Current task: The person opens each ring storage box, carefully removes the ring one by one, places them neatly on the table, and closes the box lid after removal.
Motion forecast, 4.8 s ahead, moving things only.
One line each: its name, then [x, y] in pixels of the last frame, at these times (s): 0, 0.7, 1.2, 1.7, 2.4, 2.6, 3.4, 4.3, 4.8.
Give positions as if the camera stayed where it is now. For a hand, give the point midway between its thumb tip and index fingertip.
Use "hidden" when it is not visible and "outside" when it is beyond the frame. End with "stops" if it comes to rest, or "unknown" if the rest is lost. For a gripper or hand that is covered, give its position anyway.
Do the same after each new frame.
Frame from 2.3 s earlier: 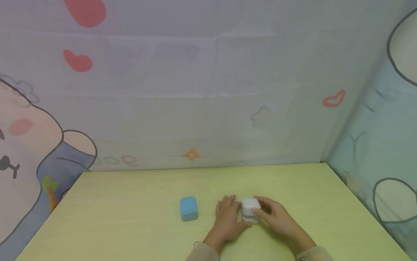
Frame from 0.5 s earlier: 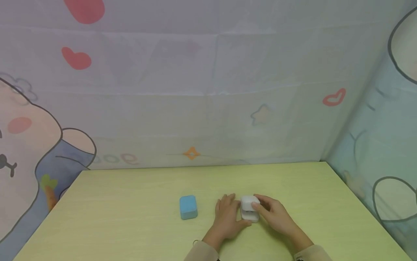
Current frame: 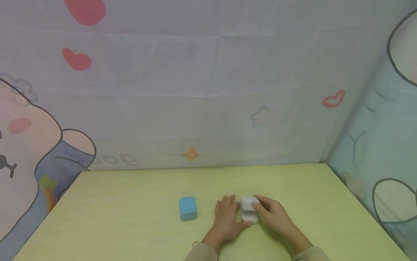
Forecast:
right hand: [249, 194] [249, 193] [251, 192] [251, 192] [252, 194] [252, 195] [251, 200] [246, 209] [246, 209]

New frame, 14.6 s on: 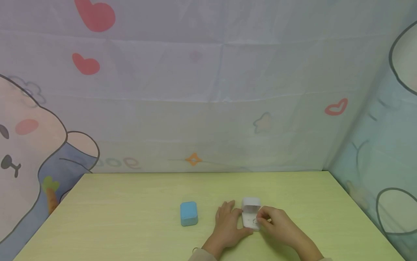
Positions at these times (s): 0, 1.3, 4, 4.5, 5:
silver ring: [255, 221] [256, 222] [262, 227] [262, 228] [262, 230]
right hand: [252, 214] [253, 215] [257, 220] stops

